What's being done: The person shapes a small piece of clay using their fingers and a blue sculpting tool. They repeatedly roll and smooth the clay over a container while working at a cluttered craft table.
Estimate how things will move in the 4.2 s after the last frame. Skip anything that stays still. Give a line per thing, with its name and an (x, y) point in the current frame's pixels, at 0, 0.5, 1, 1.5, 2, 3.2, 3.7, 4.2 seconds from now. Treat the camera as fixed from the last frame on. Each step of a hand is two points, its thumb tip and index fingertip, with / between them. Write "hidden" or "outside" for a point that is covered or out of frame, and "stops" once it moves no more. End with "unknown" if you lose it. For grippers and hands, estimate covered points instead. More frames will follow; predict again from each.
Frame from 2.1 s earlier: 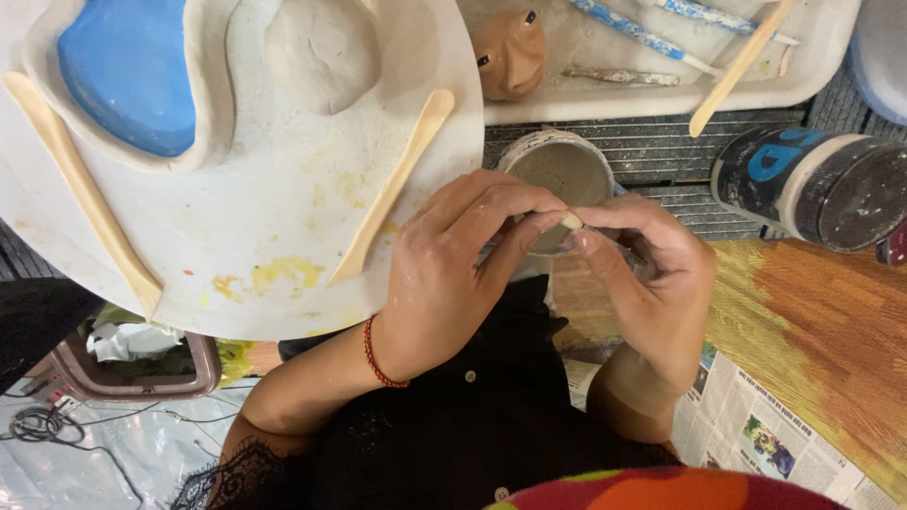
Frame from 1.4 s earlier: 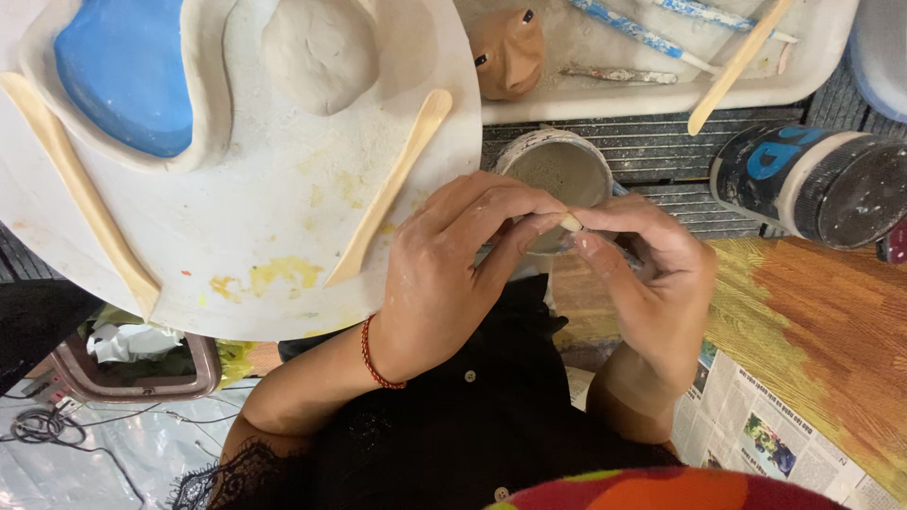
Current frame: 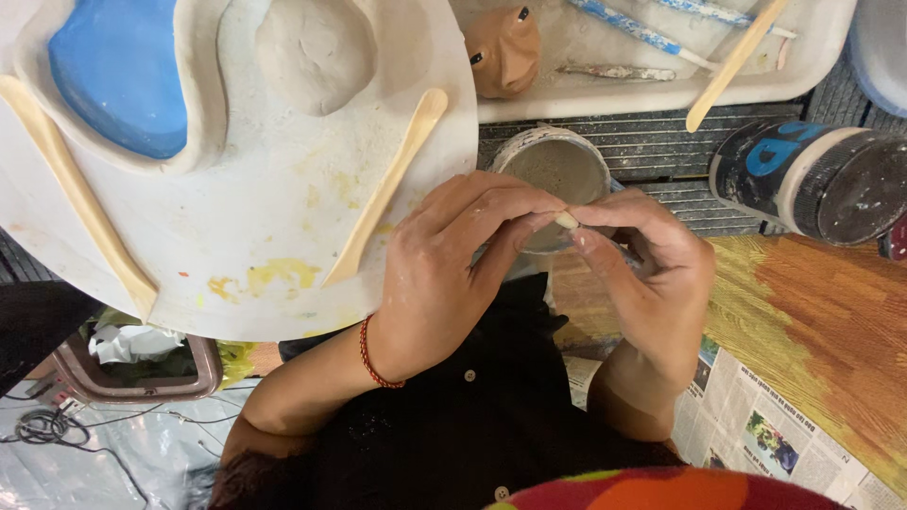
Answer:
blue and white clay-stained sculpting tool with tapered tip: (609, 242) (610, 242) (610, 244) (610, 243) (611, 241) (614, 237) (611, 223) (661, 227)
left hand: (539, 219)/(546, 198) (538, 223)/(549, 204) (534, 221)/(548, 201) (534, 226)/(548, 206) (528, 226)/(550, 202) (534, 225)/(548, 198) (524, 208)/(531, 190) (538, 244)/(535, 223)
right hand: (574, 237)/(581, 213) (576, 232)/(583, 213) (571, 231)/(578, 211) (572, 234)/(584, 216) (570, 229)/(583, 216) (577, 233)/(590, 212) (619, 238)/(639, 203) (663, 237)/(654, 225)

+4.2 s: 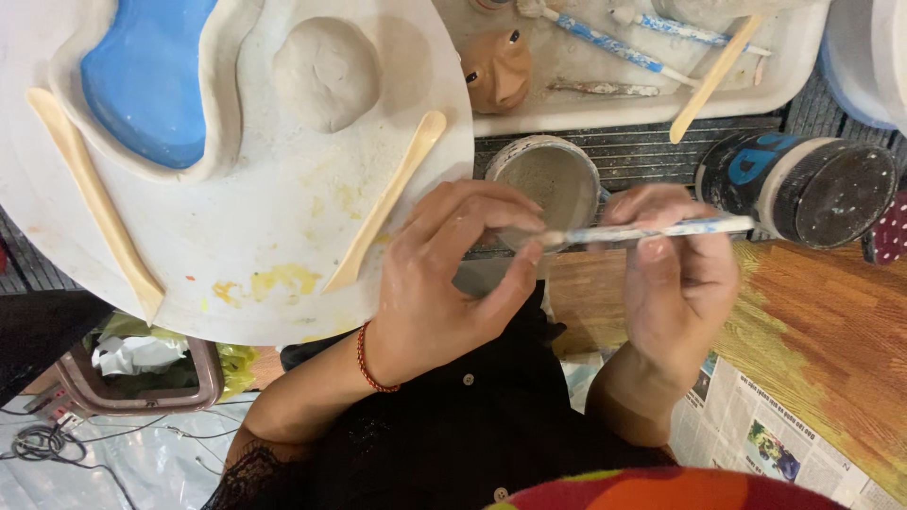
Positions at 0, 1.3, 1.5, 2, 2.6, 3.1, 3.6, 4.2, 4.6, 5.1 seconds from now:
blue and white clay-stained sculpting tool with tapered tip: (648, 231) (580, 213) (573, 209) (571, 198) (579, 199) (578, 201) (579, 201) (580, 206) (571, 215) (568, 216)
left hand: (531, 247)/(528, 227) (507, 214)/(514, 178) (496, 223)/(510, 183) (487, 229)/(513, 176) (487, 244)/(523, 180) (505, 234)/(510, 168) (491, 245)/(523, 177) (495, 255)/(527, 192) (494, 226)/(505, 190) (490, 227)/(505, 189)
right hand: (649, 240)/(641, 229) (604, 228)/(606, 203) (592, 219)/(602, 201) (570, 203)/(596, 193) (541, 211)/(605, 200) (592, 212)/(600, 196) (576, 208)/(599, 198) (545, 217)/(594, 202) (586, 231)/(590, 195) (596, 231)/(589, 206)

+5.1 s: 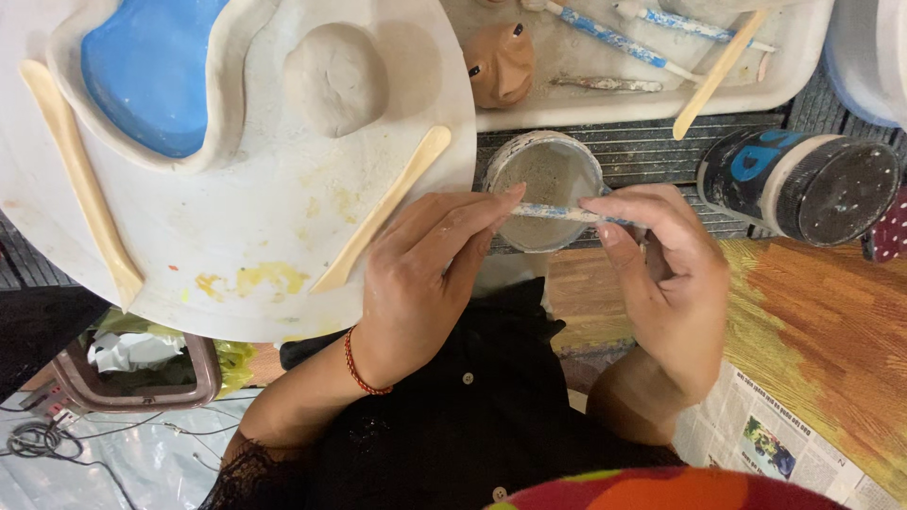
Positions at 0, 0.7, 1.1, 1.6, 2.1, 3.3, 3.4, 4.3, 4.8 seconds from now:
blue and white clay-stained sculpting tool with tapered tip: (572, 214) (578, 208) (582, 206) (576, 202) (580, 203) (566, 218) (566, 214) (580, 194) (580, 198)
left hand: (494, 223)/(511, 185) (484, 241)/(515, 188) (485, 247)/(521, 190) (486, 241)/(511, 163) (485, 251)/(518, 172) (491, 221)/(505, 185) (491, 220)/(505, 186) (467, 258)/(506, 188) (478, 269)/(512, 190)
right hand: (600, 229)/(593, 203) (567, 216)/(592, 207) (534, 212)/(589, 210) (591, 222)/(591, 200) (585, 218)/(593, 202) (598, 234)/(585, 211) (594, 228)/(587, 206) (539, 202)/(588, 199) (529, 204)/(590, 201)

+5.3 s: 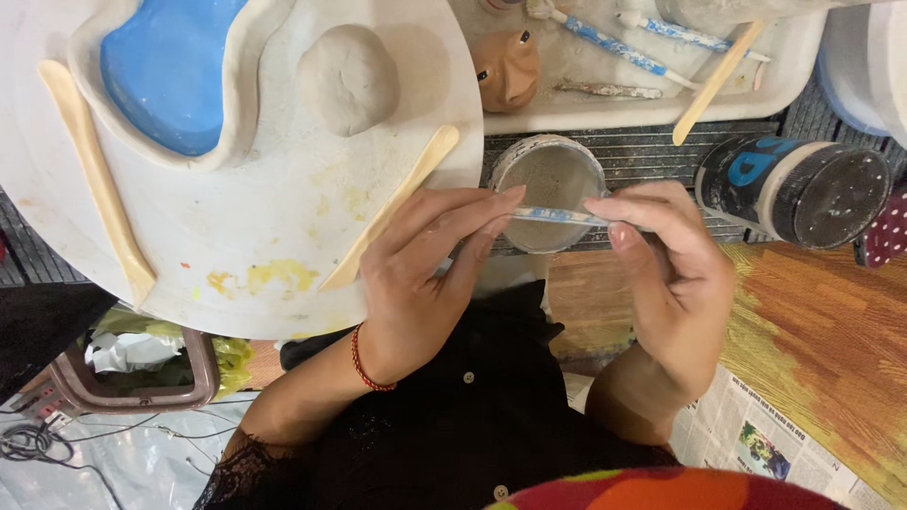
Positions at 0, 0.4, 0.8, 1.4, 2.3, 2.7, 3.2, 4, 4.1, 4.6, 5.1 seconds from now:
blue and white clay-stained sculpting tool with tapered tip: (572, 218) (586, 211) (593, 197) (595, 195) (597, 203) (586, 210) (587, 204) (589, 199) (589, 200) (583, 215) (572, 211)
left hand: (496, 225)/(511, 188) (494, 220)/(511, 187) (501, 246)/(498, 180) (493, 296)/(500, 224) (504, 278)/(473, 258) (488, 284)/(460, 265) (482, 297)/(469, 269) (498, 315)/(527, 174) (498, 319)/(527, 171) (497, 216)/(452, 226) (490, 211)/(447, 230)
right hand: (609, 230)/(601, 215) (607, 218)/(628, 199) (597, 204)/(650, 199) (558, 200)/(664, 191) (609, 211)/(688, 194) (612, 224)/(653, 175) (598, 207)/(639, 198) (539, 206)/(616, 203) (536, 208)/(614, 204) (599, 232)/(633, 207) (598, 224)/(602, 203)

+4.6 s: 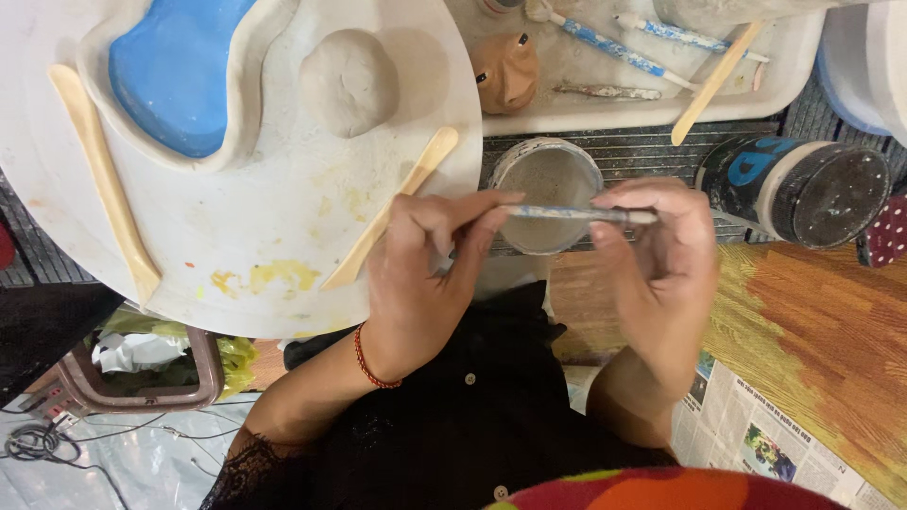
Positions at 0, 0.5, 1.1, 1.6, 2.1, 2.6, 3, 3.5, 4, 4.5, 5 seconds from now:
blue and white clay-stained sculpting tool with tapered tip: (577, 214) (566, 209) (559, 216) (566, 207) (567, 194) (574, 192) (577, 199) (588, 204) (583, 204) (585, 206) (571, 229)
left hand: (493, 216)/(448, 225) (485, 211)/(442, 230) (480, 208)/(444, 222) (477, 265)/(456, 255) (481, 287)/(465, 257) (480, 305)/(464, 274) (486, 310)/(473, 275) (493, 313)/(483, 273) (492, 305)/(481, 274) (498, 296)/(480, 271) (503, 236)/(450, 240)
right hand: (594, 231)/(627, 205) (593, 223)/(597, 202) (596, 233)/(581, 210) (591, 218)/(618, 192) (577, 201)/(620, 191) (564, 202)/(592, 176) (545, 210)/(570, 190) (536, 216)/(578, 209) (566, 214)/(577, 201) (545, 214)/(576, 197) (542, 236)/(573, 218)

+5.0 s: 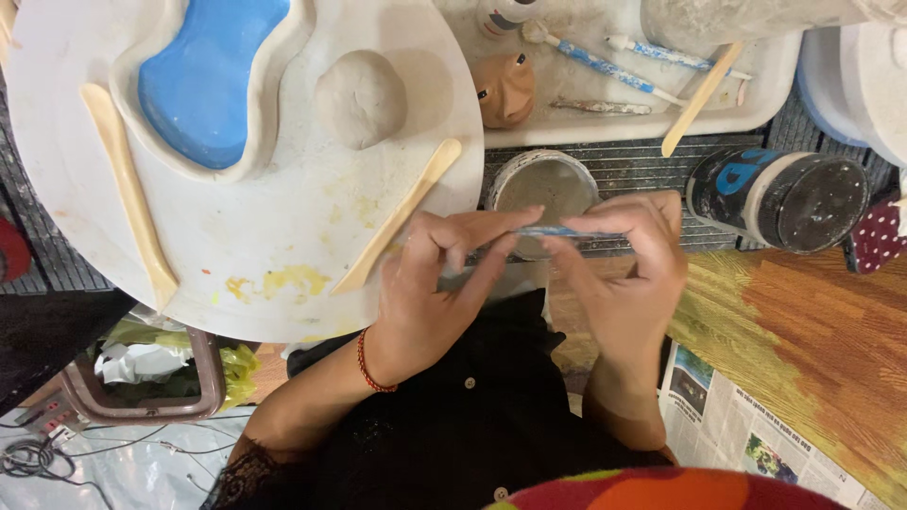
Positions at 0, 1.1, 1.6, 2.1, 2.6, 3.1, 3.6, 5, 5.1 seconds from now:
blue and white clay-stained sculpting tool with tapered tip: (571, 232) (625, 197) (604, 130) (623, 105) (637, 70) (623, 91) hidden (646, 38) (646, 38)
blue and white sculpting tool with shell-shaped head: (605, 67) (605, 67) (605, 67) (605, 67) (605, 67) (605, 67) (634, 62) (606, 228) (611, 232)
left hand: (507, 238)/(458, 241) (523, 257)/(504, 239) (529, 248)/(526, 209) (541, 232)/(541, 185) (561, 224)/(564, 178) (558, 224)/(559, 177) (546, 223)/(545, 176) (538, 226)/(559, 192) (548, 229)/(572, 194)
right hand: (544, 241)/(573, 223) (625, 216)/(636, 206) (603, 154)/(619, 130) (624, 134)/(642, 105) (656, 58)/(667, 26) (635, 75)/(646, 63) (668, 87)/(690, 86) (593, 241)/(606, 210) (577, 237)/(588, 210)

